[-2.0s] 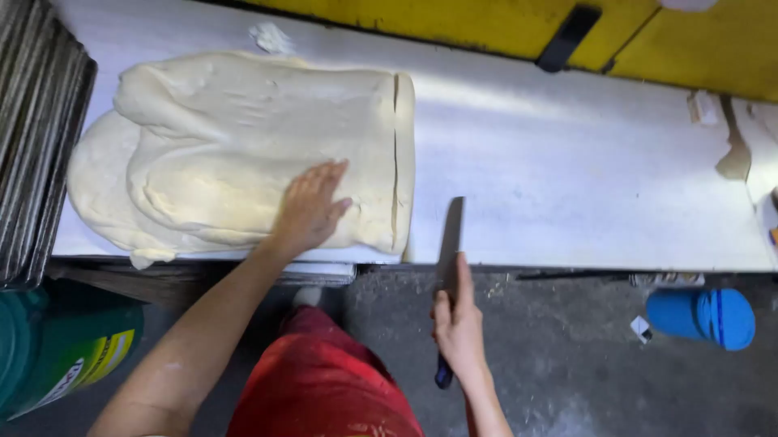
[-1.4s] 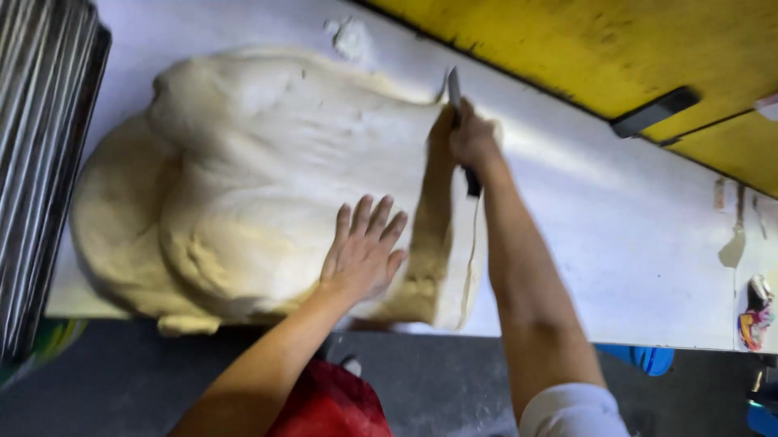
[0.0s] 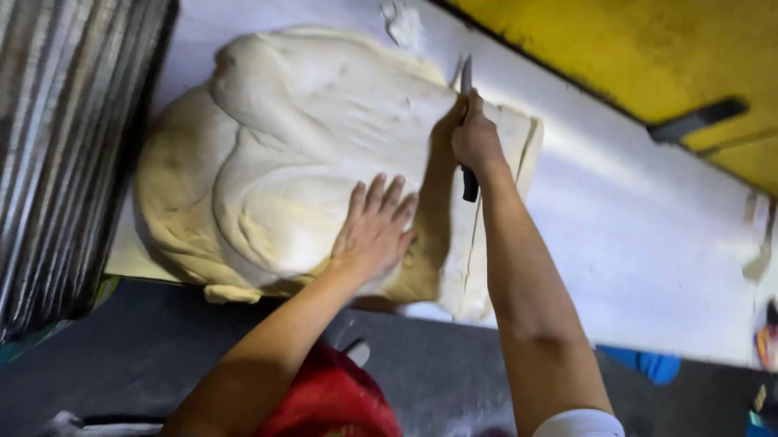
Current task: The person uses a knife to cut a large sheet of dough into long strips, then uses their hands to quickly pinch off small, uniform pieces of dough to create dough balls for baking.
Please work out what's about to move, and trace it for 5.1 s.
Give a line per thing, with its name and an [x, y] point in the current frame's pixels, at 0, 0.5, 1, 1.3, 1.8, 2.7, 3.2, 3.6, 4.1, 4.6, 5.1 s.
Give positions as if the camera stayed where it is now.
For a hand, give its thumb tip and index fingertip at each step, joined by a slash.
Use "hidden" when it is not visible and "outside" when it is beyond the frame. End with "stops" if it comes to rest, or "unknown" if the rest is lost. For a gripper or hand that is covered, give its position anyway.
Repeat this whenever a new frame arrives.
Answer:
knife with blue handle: [468, 127] [447, 371] [460, 381] [436, 180] [410, 329] [395, 153] [360, 339] [405, 433] [354, 276] [362, 150] [362, 420]
left hand: [415, 233]/[414, 196] [404, 300]/[421, 269] [380, 262]/[375, 212] [370, 249]/[366, 202] [373, 267]/[363, 211] [314, 251]/[311, 205] [323, 302]/[329, 239] [334, 244]/[324, 232] [287, 307]/[295, 265] [274, 281]/[280, 245] [269, 244]/[272, 230]
right hand: [464, 130]/[469, 90] [441, 380]/[450, 320] [452, 388]/[478, 344] [419, 195]/[446, 148] [393, 316]/[401, 265] [386, 163]/[399, 109] [352, 331]/[362, 279] [400, 434]/[423, 379] [343, 286]/[365, 234] [349, 139]/[358, 95] [352, 432]/[396, 379]

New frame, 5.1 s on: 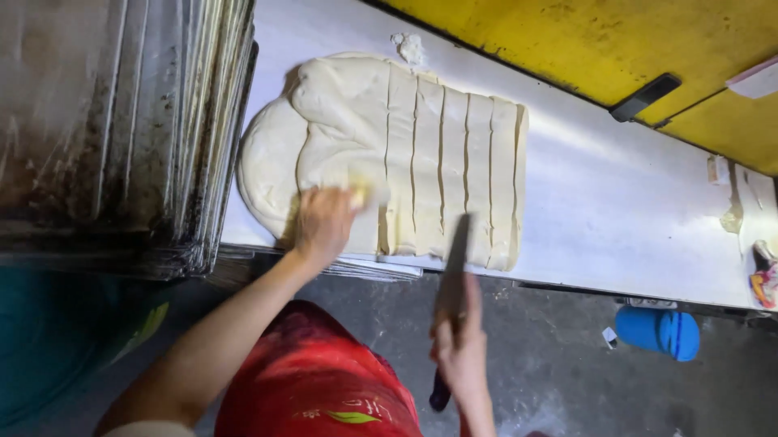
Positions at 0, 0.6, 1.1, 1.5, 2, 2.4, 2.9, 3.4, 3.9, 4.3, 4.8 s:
knife with blue handle: [451, 310] [369, 92] [372, 257] [350, 273] [361, 203] [343, 84] [339, 284] [418, 291] [539, 306] [562, 292] [594, 284]
left hand: [355, 202]/[355, 193] [335, 218]/[330, 189] [327, 215]/[316, 196] [322, 203]/[329, 200] [319, 115]/[326, 98] [316, 117]/[315, 110] [319, 172]/[333, 161] [357, 184]/[362, 169] [438, 216]/[443, 185] [443, 222]/[441, 194] [513, 230]/[516, 194]
right hand: [445, 321]/[471, 274] [361, 93]/[361, 62] [363, 256]/[362, 216] [354, 284]/[350, 244] [356, 212]/[370, 163] [326, 83]/[328, 54] [341, 291]/[334, 236] [409, 299]/[432, 256] [533, 312]/[549, 280] [562, 305]/[561, 272] [596, 285]/[601, 268]

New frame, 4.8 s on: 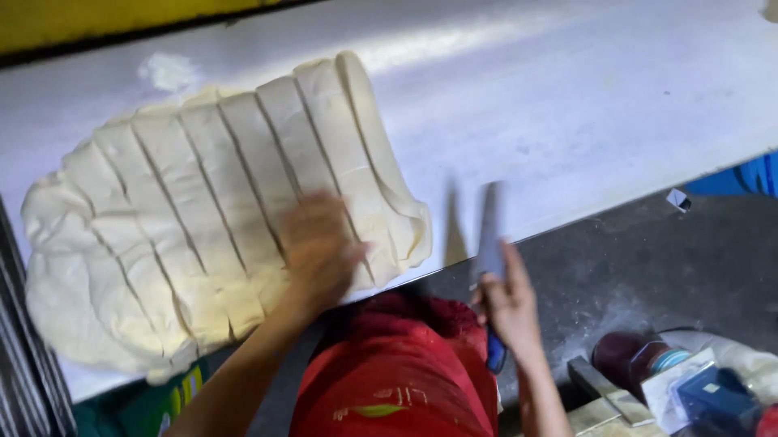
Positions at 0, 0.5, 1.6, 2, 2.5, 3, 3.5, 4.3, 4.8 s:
knife with blue handle: [491, 273] [517, 188] [512, 182] [501, 181] [509, 189] [420, 187] [408, 152] [414, 200] [292, 193]
long dough strip: [387, 158] [400, 177] [402, 153] [402, 153] [402, 153] [402, 153] [402, 153] [402, 153] [404, 165]
left hand: [366, 246]/[342, 205] [408, 131]/[360, 104] [419, 271]/[409, 264] [415, 290]/[424, 251] [472, 277]/[440, 235] [400, 279]/[397, 247] [388, 260]/[389, 260] [452, 383]/[442, 370] [381, 80]/[380, 67]
right hand: [490, 278]/[500, 242] [515, 185]/[541, 169] [517, 189]/[541, 167] [520, 195]/[542, 170] [512, 196]/[530, 172] [400, 198]/[403, 157] [386, 167]/[385, 129] [421, 205]/[396, 216] [415, 247]/[437, 223]

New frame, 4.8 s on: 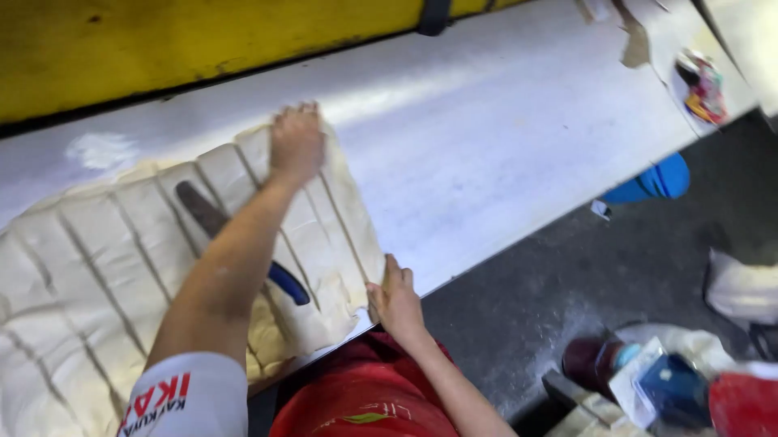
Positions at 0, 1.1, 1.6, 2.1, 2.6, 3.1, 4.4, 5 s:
long dough strip: [350, 206] [466, 213] [441, 204] [438, 214] [450, 207] [439, 215] [435, 236] [429, 232]
left hand: [318, 132]/[316, 121] [456, 228]/[447, 202] [413, 162]/[400, 145] [500, 202]/[474, 196] [507, 172]/[494, 154] [492, 211]/[492, 185] [537, 198]/[531, 195] [506, 193]/[503, 186]
right hand: [368, 284]/[387, 257] [457, 248]/[450, 221] [431, 182]/[426, 169] [506, 201]/[502, 177] [505, 173]/[498, 155] [531, 201]/[519, 172] [538, 171]/[535, 186] [507, 178]/[501, 184]

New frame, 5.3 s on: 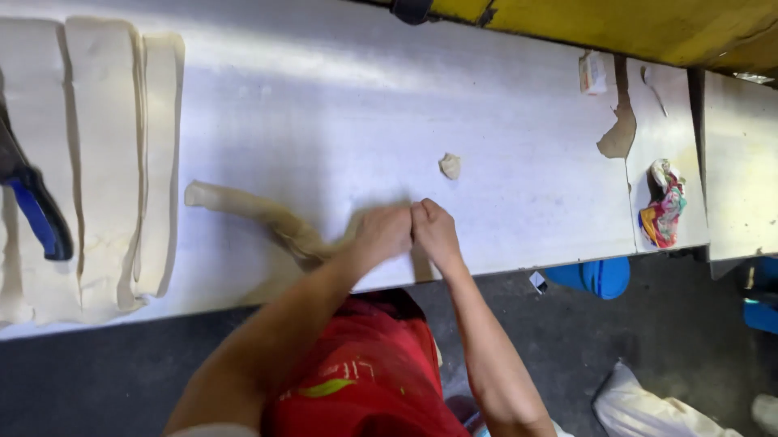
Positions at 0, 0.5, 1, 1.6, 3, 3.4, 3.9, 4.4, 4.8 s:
long dough strip: [298, 237] [288, 223] [288, 224] [291, 224] [273, 211] [275, 209] [296, 210] [327, 232] [319, 224]
small dough ball: hidden hidden [375, 302] [399, 152] stops
small dough ball: hidden hidden hidden hidden hidden [352, 305] [403, 180] stops
left hand: [411, 236]/[410, 227] [372, 230]/[375, 215] [380, 203]/[376, 208] [385, 230]/[385, 233] [331, 225]/[332, 208] [352, 190]/[346, 194] [290, 212]/[264, 198] [339, 250]/[324, 214] [323, 236]/[313, 211]
right hand: [417, 204]/[415, 219] [389, 200]/[380, 204] [352, 316]/[346, 308] [389, 196]/[387, 209] [338, 194]/[333, 207] [333, 272]/[330, 296] [309, 235]/[319, 214] [361, 251]/[367, 219] [349, 241]/[353, 210]

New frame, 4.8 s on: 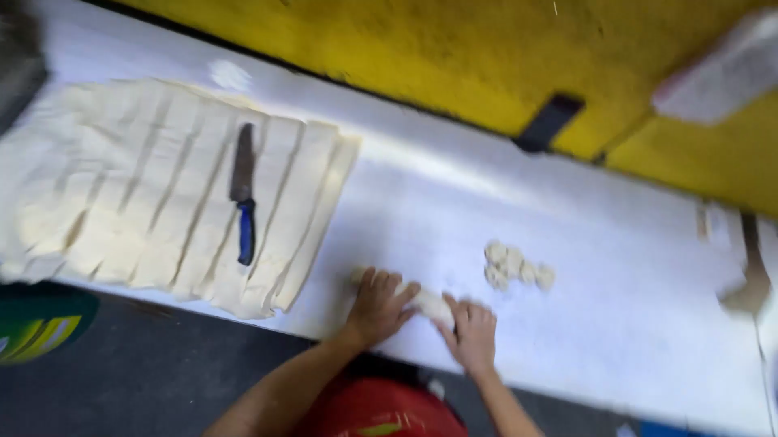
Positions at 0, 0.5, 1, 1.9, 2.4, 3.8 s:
long dough strip: [416, 299] [411, 282] [400, 278] [395, 269] [396, 267] [384, 251]
small dough ball: hidden hidden hidden hidden [437, 295] [492, 276]
left hand: [418, 309]/[415, 286] [427, 314]/[452, 269] [425, 312]/[443, 288] [423, 292]/[436, 273] [441, 292]/[457, 274] [415, 269]/[416, 267]
right hand: [436, 322]/[447, 295] [451, 325]/[492, 314] [460, 288]/[447, 298] [446, 276]/[436, 283] [426, 304]/[433, 307] [427, 257]/[422, 273]

